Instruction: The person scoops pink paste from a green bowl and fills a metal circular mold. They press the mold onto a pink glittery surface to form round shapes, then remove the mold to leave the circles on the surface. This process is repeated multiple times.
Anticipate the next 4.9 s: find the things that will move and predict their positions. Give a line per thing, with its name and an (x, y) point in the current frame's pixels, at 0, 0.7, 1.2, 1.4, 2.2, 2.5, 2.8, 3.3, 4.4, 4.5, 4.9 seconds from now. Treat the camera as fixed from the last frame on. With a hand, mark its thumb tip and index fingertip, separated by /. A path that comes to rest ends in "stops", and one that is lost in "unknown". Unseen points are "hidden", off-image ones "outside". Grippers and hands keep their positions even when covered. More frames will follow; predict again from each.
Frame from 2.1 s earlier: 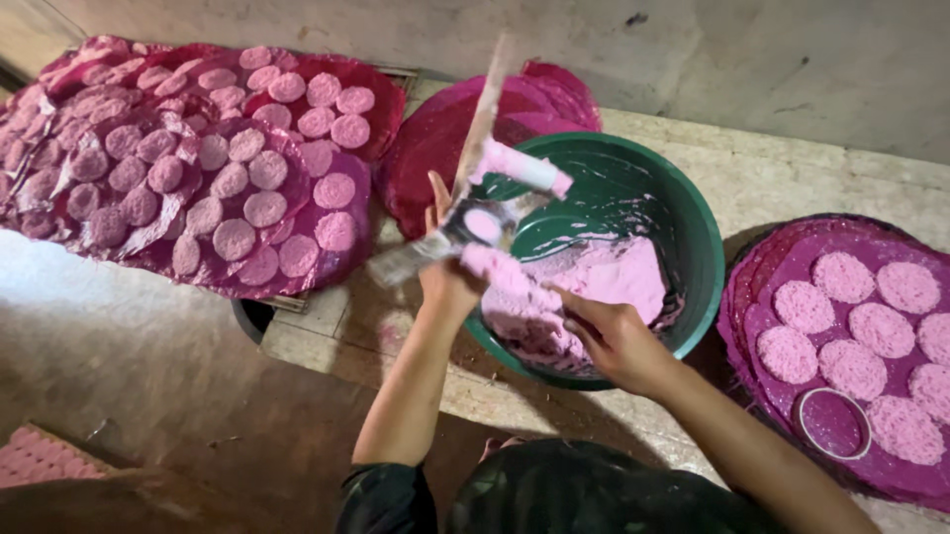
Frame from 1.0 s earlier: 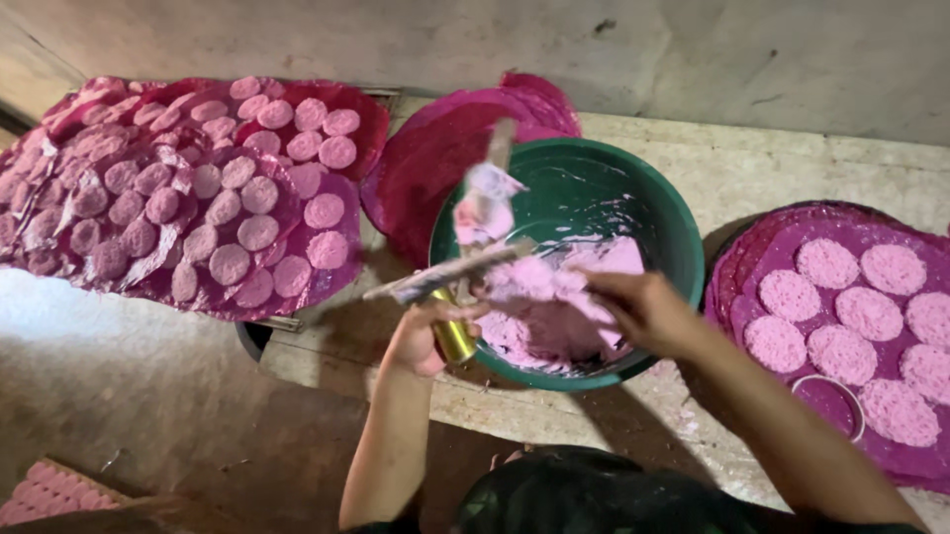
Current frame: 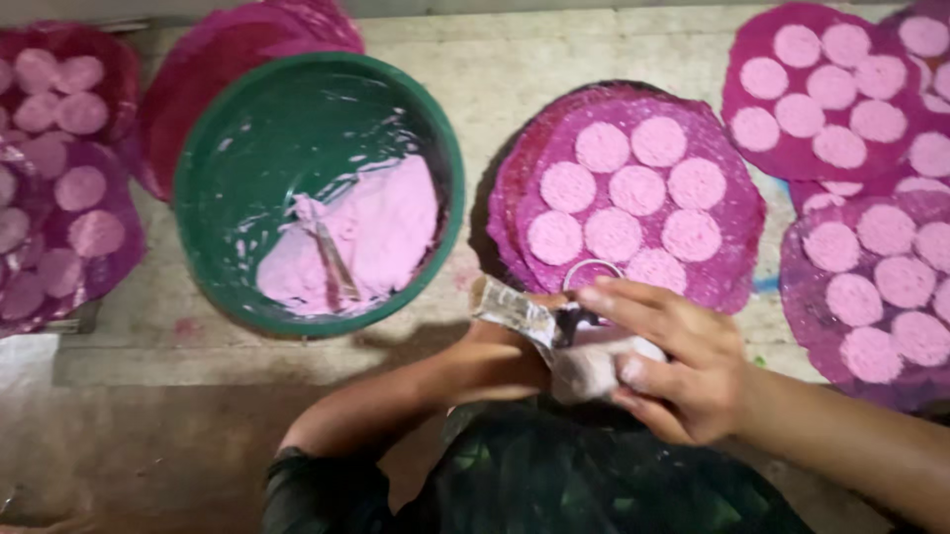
metal dough press with brass nozzle: (572, 344) (707, 287) (640, 274) (659, 273) (658, 259) (653, 257) (646, 245) (806, 251) (660, 80) (579, 39) (490, 91)
thin ring mold: (594, 285) (594, 285) (594, 285) (594, 285) (594, 285) (594, 285) (594, 285) (624, 290) (508, 327) (495, 334) (496, 329)
left hand: (598, 378)/(612, 327) (568, 206)/(623, 157) (523, 208)/(544, 208) (544, 209)/(566, 206) (548, 190)/(570, 189) (543, 183)/(565, 183) (545, 164)/(574, 158) (643, 323)/(609, 258) (536, 353)/(498, 290) (518, 358)/(483, 300) (520, 335)/(519, 299)
right hand: (613, 381)/(617, 353) (787, 275)/(739, 328) (703, 274)/(727, 329) (721, 271)/(748, 323) (708, 262)/(734, 313) (701, 260)/(724, 303) (718, 265)/(687, 256) (870, 314)/(800, 273) (700, 141)/(667, 175) (603, 106)/(601, 117) (499, 131)/(511, 128)

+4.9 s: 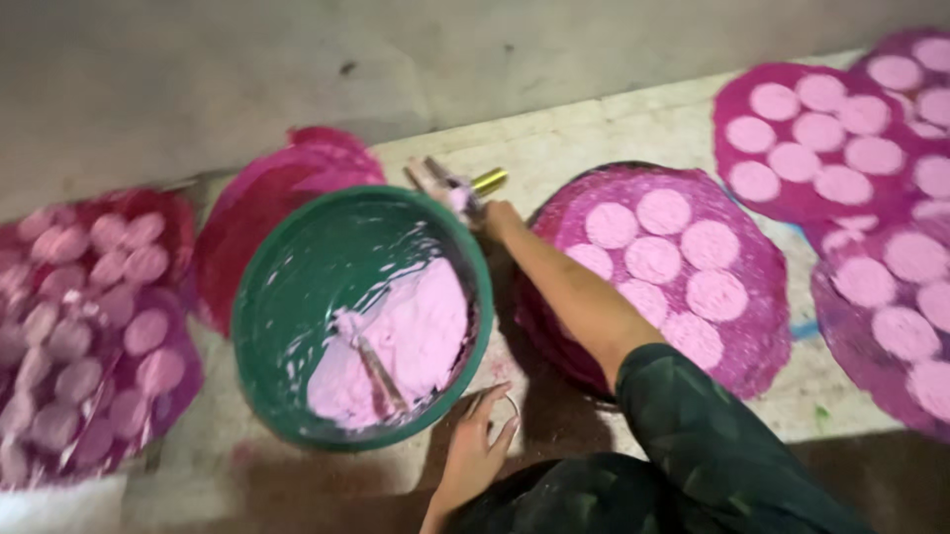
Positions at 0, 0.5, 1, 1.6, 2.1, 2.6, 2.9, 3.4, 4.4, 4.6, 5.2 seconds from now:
metal dough press with brass nozzle: (457, 193) (460, 193) (460, 193) (460, 193) (460, 193) (460, 193) (460, 193) (460, 193) (434, 193) (424, 166) (676, 236)
thin ring mold: (499, 417) (478, 406) (478, 406) (478, 406) (478, 406) (478, 406) (478, 406) (478, 406) (478, 406) (470, 404) (591, 298)
pink mesh sheet with paste rounds: (656, 274) (650, 275) (635, 281) (612, 276) (638, 268) (818, 159) (868, 126) (713, 126) stops
left hand: (513, 423)/(506, 386) (537, 290)/(535, 268) (527, 286)/(521, 289) (524, 276)/(512, 275) (571, 263)/(569, 248) (730, 143)/(747, 131) (781, 93)/(804, 82) (665, 99)/(674, 87) (432, 425)/(418, 416) (437, 420)/(429, 420) (573, 274)/(559, 264)
right hand: (469, 228)/(481, 222) (749, 235)/(756, 227) (757, 249)/(760, 245) (739, 238)/(752, 227) (770, 203)/(773, 200) outside outside (924, 109)/(936, 94) (440, 219)/(454, 192) (444, 202)/(456, 204) (748, 270)/(696, 299)

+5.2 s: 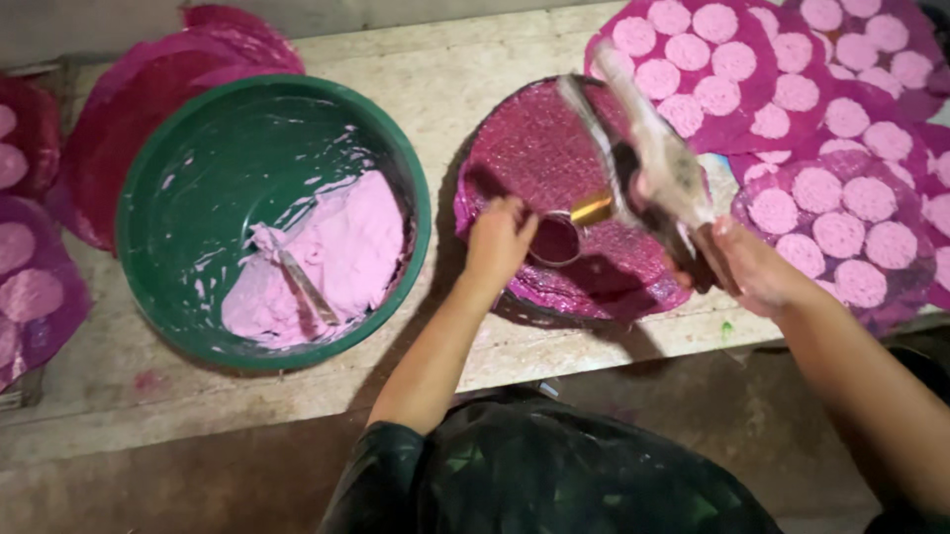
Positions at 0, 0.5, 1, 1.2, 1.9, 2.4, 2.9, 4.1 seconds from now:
metal dough press with brass nozzle: (650, 178) (569, 188) (572, 205) (570, 192) (561, 195) (570, 191) (625, 158) (740, 205)
left hand: (542, 213)/(527, 201) (436, 126)/(473, 138) (458, 151)/(482, 170) (452, 133)/(478, 153) (448, 130)/(475, 150) (465, 141)/(506, 142) (537, 226)/(538, 211) (582, 264)/(556, 196)
right hand: (729, 217)/(667, 244) (619, 184)/(637, 231) (616, 198)/(637, 230) (612, 189)/(622, 208) (611, 187)/(621, 220) (618, 190)/(627, 223) (674, 184)/(644, 206) (780, 251)/(720, 252)

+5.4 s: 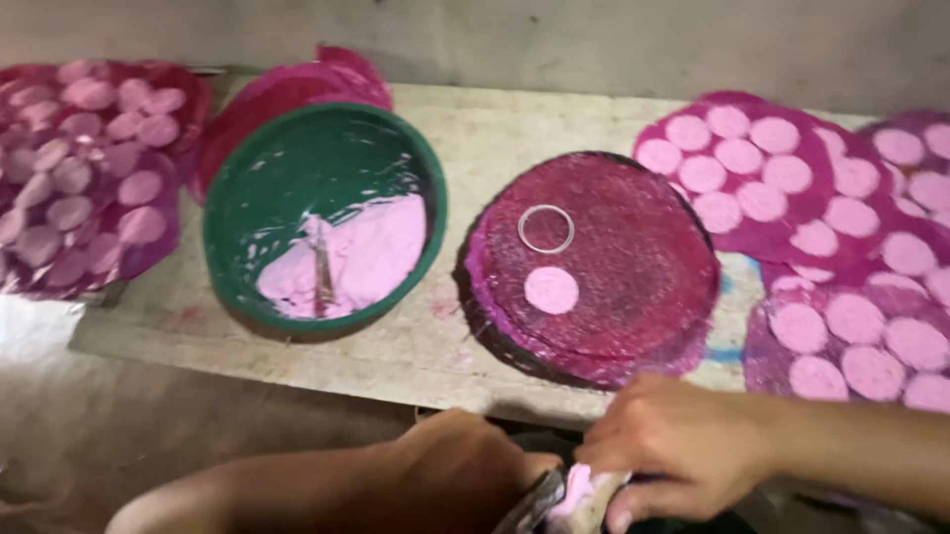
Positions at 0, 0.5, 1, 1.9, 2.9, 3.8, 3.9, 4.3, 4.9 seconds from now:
metal dough press with brass nozzle: (567, 501) (263, 371) (139, 287) (104, 244) (140, 226) (125, 218) (116, 213) (90, 208) (169, 203)
paste-covered spatula knife: (322, 271) (322, 271) (326, 256) (257, 191) (260, 204) (267, 247) (264, 218) (260, 238) (280, 210)
left hand: (514, 476)/(532, 466) (251, 400)/(287, 393) (150, 308)/(154, 278) (112, 277)/(133, 262) (164, 228)/(141, 194) (150, 218)/(147, 208) (144, 216)/(138, 201) (116, 208)/(113, 194) (190, 221)/(165, 178)
right hand: (610, 533)/(620, 483) (372, 258)/(347, 253) (328, 268)/(327, 247) (246, 204)/(206, 168) (247, 224)/(199, 179) (271, 269)/(273, 287) (253, 249)/(259, 261) (258, 266)/(255, 254) (262, 234)/(254, 208)

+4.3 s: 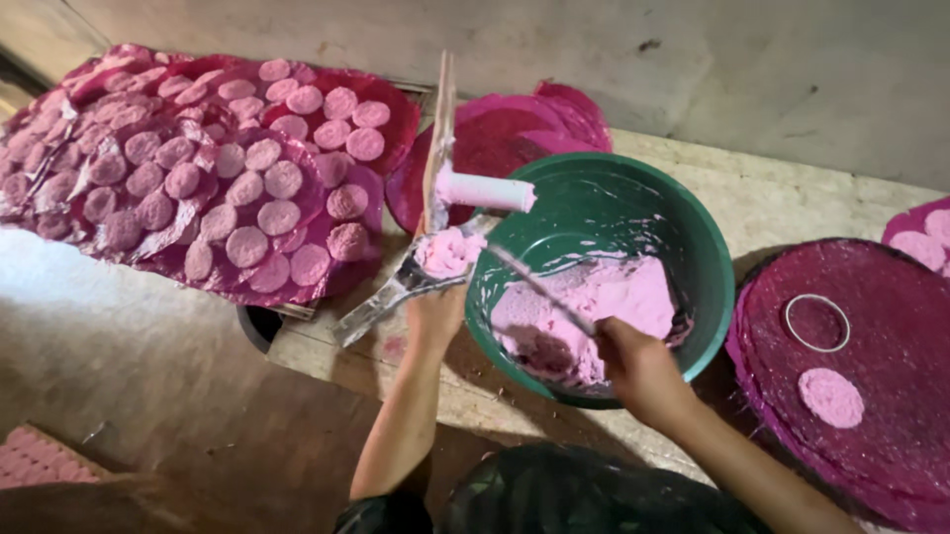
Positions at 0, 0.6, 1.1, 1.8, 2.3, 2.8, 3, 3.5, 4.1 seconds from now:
metal dough press with brass nozzle: (447, 249) (492, 249) (471, 229) (510, 297) (488, 257) (497, 248) (478, 248) (506, 284) (476, 298)
paste-covered spatula knife: (546, 294) (567, 267) (570, 262) (613, 306) (542, 298) (543, 295) (563, 297) (585, 305) (586, 317)
left hand: (472, 254)/(470, 239) (508, 270)/(496, 224) (497, 257)/(471, 212) (523, 315)/(528, 258) (510, 270)/(480, 223) (513, 262)/(492, 216) (503, 263)/(488, 227) (513, 289)/(501, 237) (471, 369)/(486, 329)
right hand: (596, 341)/(592, 326) (594, 303)/(583, 273) (593, 312)/(586, 278) (580, 322)/(570, 295) (578, 334)/(562, 291) (576, 330)/(571, 299) (596, 336)/(585, 310) (610, 327)/(590, 308) (574, 320)/(579, 259)

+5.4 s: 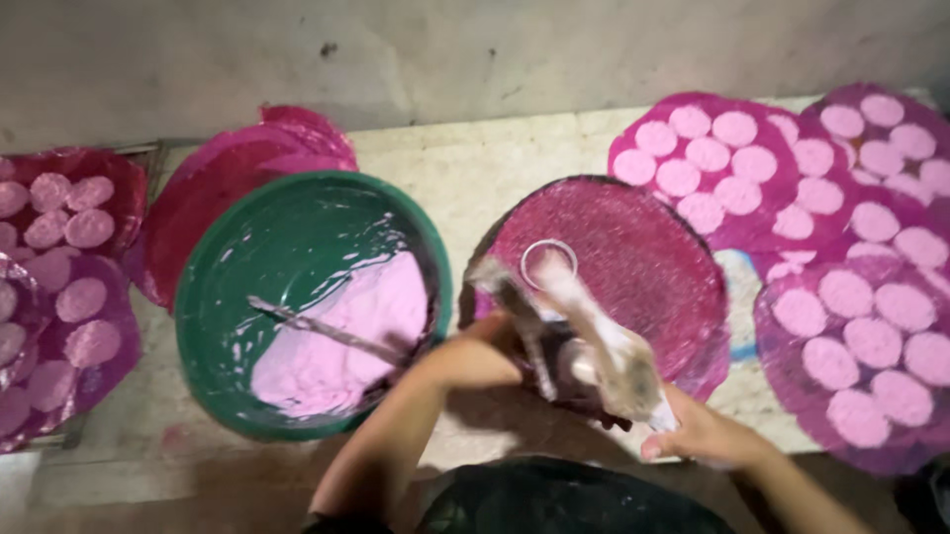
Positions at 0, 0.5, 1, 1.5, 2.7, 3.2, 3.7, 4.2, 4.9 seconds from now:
metal dough press with brass nozzle: (594, 363) (738, 293) (724, 285) (620, 320) (578, 271) (592, 275) (576, 270) (714, 247) (747, 255)
thin ring mold: (549, 264) (549, 264) (557, 299) (567, 311) (567, 311) (567, 311) (567, 311) (568, 311) (559, 307)
round tray lined with glittery pink mesh: (601, 294) (591, 271) (606, 265) stops
left hand: (541, 362)/(542, 316) (491, 305)/(460, 283) (553, 350)/(561, 320) (487, 263)/(552, 226) (466, 228)/(486, 231) (483, 236)/(498, 238) (464, 218)/(496, 216) (549, 328)/(546, 290) (571, 339)/(532, 276)
right hand: (650, 446)/(620, 385) (744, 381)/(746, 352) (747, 379)/(740, 330) (706, 332)/(658, 357) (621, 274)/(637, 293) (629, 274)/(664, 314) (629, 277)/(628, 288) (758, 290)/(703, 283) (798, 304)/(727, 295)

